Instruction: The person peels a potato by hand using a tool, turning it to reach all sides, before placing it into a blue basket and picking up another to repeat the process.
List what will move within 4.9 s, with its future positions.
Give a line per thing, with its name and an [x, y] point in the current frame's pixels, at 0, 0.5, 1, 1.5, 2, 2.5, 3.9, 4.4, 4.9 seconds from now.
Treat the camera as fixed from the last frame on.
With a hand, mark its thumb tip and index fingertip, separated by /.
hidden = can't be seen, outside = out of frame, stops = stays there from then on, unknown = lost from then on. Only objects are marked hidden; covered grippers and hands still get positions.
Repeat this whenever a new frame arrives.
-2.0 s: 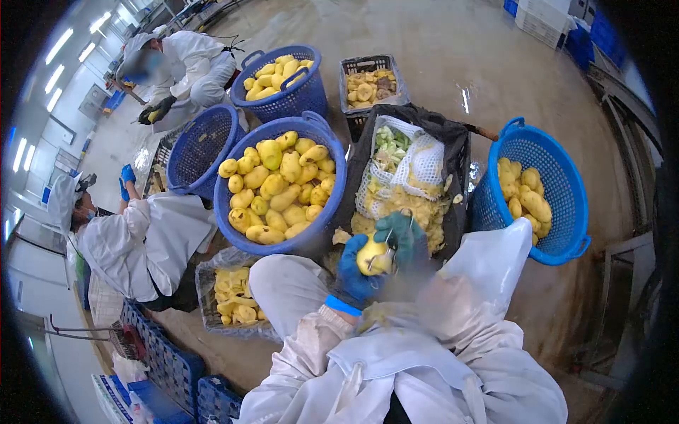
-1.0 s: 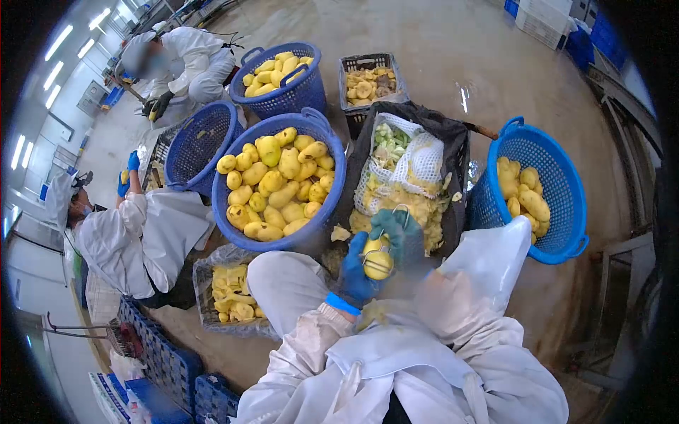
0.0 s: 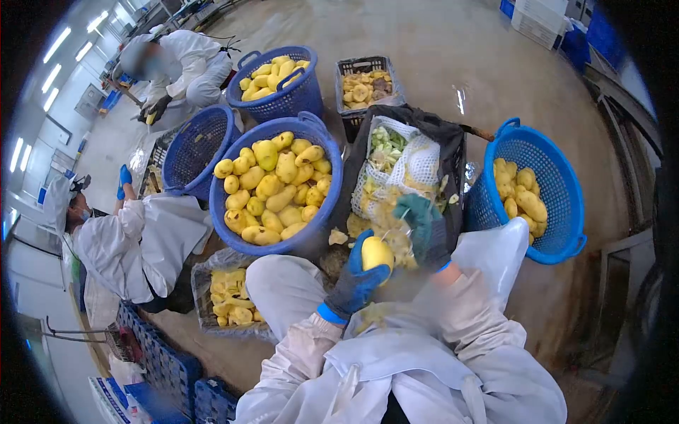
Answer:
metal peeler: [401, 230] [412, 221] [404, 225] [384, 250] [390, 245] [422, 213] [389, 241] [388, 248] [411, 232]
left hand: [385, 268]/[377, 238] [390, 273]/[370, 233] [377, 266]/[379, 238] [385, 273]/[375, 244] [381, 263]/[368, 237] [384, 269]/[368, 239] [387, 270]/[370, 243] [388, 277]/[370, 246] [370, 264]/[384, 251]
right hand: [409, 207]/[402, 204] [413, 204]/[407, 199] [422, 202]/[408, 204] [398, 217]/[390, 217] [411, 209]/[397, 212] [434, 197]/[421, 194] [408, 209]/[395, 216] [406, 215]/[398, 219] [425, 204]/[412, 209]

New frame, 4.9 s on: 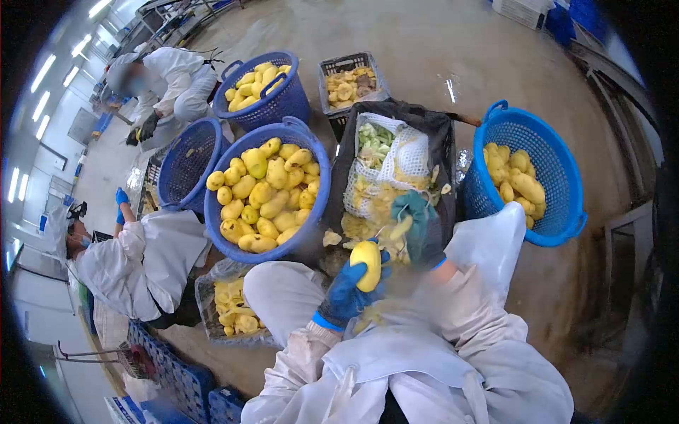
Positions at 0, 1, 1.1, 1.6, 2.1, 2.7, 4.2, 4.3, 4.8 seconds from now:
metal peeler: [400, 228] [393, 236] [399, 237] [398, 235] [391, 225] [432, 184] [423, 193] [419, 195] [343, 223]
large greenish-yellow potato: [254, 162] [254, 162] [254, 162] [254, 162] [254, 162] [254, 162] [254, 155] [252, 153] [342, 231]
left hand: [360, 264]/[375, 249] [386, 283]/[359, 241] [385, 287]/[358, 243] [385, 284]/[357, 237] [376, 283]/[344, 238] [340, 248]/[361, 240] [244, 147]/[247, 144] [236, 146]/[252, 137] [319, 219]/[340, 208]
right hand: [412, 198]/[399, 204] [400, 212]/[392, 214] [401, 216]/[393, 216] [403, 213]/[395, 215] [404, 206]/[393, 207] [445, 154]/[435, 155] [421, 153]/[411, 164] [418, 152]/[408, 163] [351, 193]/[345, 185]

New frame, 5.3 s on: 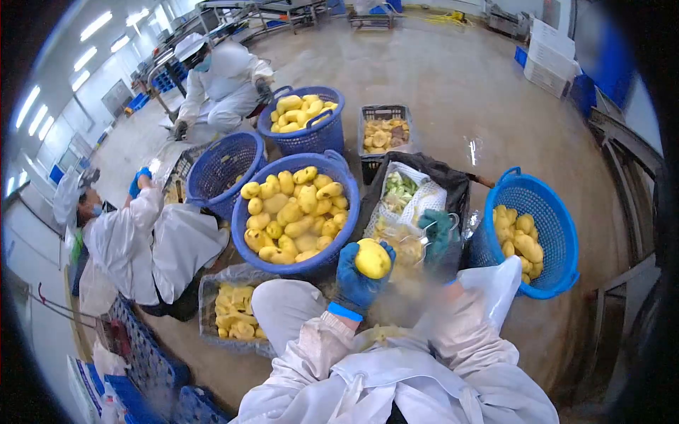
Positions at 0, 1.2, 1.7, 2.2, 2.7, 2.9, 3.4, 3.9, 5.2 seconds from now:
metal peeler: [422, 242] [425, 240] [422, 241] [415, 245] [398, 251] [416, 246] [421, 245] [418, 240] [419, 245]
large greenish-yellow potato: [371, 259] [381, 257] [386, 258] [390, 258] [390, 253] [383, 251] [381, 255] [383, 255] [387, 276]
left hand: [356, 246]/[373, 240] [365, 239]/[375, 236] [371, 242]/[381, 236] [373, 242]/[386, 238] [377, 240]/[382, 234] [366, 237]/[378, 233] [363, 241]/[378, 236] [367, 241]/[385, 237] [401, 289]/[391, 260]
right hand: [441, 217]/[426, 216] [445, 219]/[431, 219] [447, 214]/[439, 213] [440, 224]/[427, 224] [426, 227]/[414, 229] [435, 229]/[422, 227] [440, 228]/[426, 226] [444, 224]/[429, 223] [431, 227]/[424, 229]

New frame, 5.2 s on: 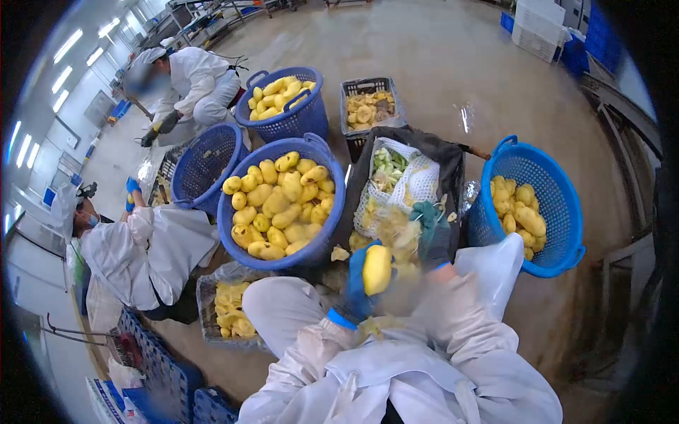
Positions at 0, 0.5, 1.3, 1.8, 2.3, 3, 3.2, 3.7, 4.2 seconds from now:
metal peeler: [411, 230] [397, 256] [403, 251] [396, 253] [395, 248] [395, 258] [391, 257] [381, 267] [404, 242]
left hand: [393, 283]/[380, 251] [368, 260]/[386, 253] [373, 260]/[383, 252] [386, 271]/[386, 253] [395, 282]/[381, 250] [387, 273]/[374, 255] [391, 277]/[377, 257] [376, 261]/[379, 253] [389, 277]/[382, 260]
right hand: [422, 210]/[415, 211] [408, 229]/[403, 225] [406, 232]/[399, 224] [415, 224]/[408, 224] [415, 222]/[407, 221] [414, 227]/[405, 226] [407, 228]/[398, 231] [397, 232]/[390, 233] [417, 222]/[410, 220]

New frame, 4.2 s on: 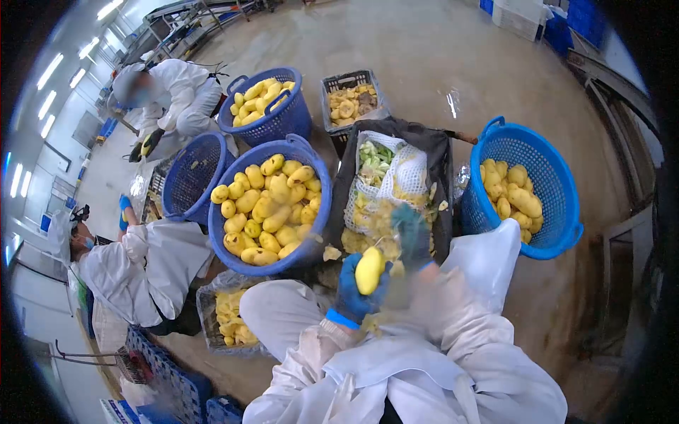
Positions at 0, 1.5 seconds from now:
metal peeler: [394, 236] [377, 255]
left hand: [380, 274]/[372, 257] [350, 246]/[365, 240]
right hand: [405, 214]/[398, 214] [395, 214]/[386, 222]

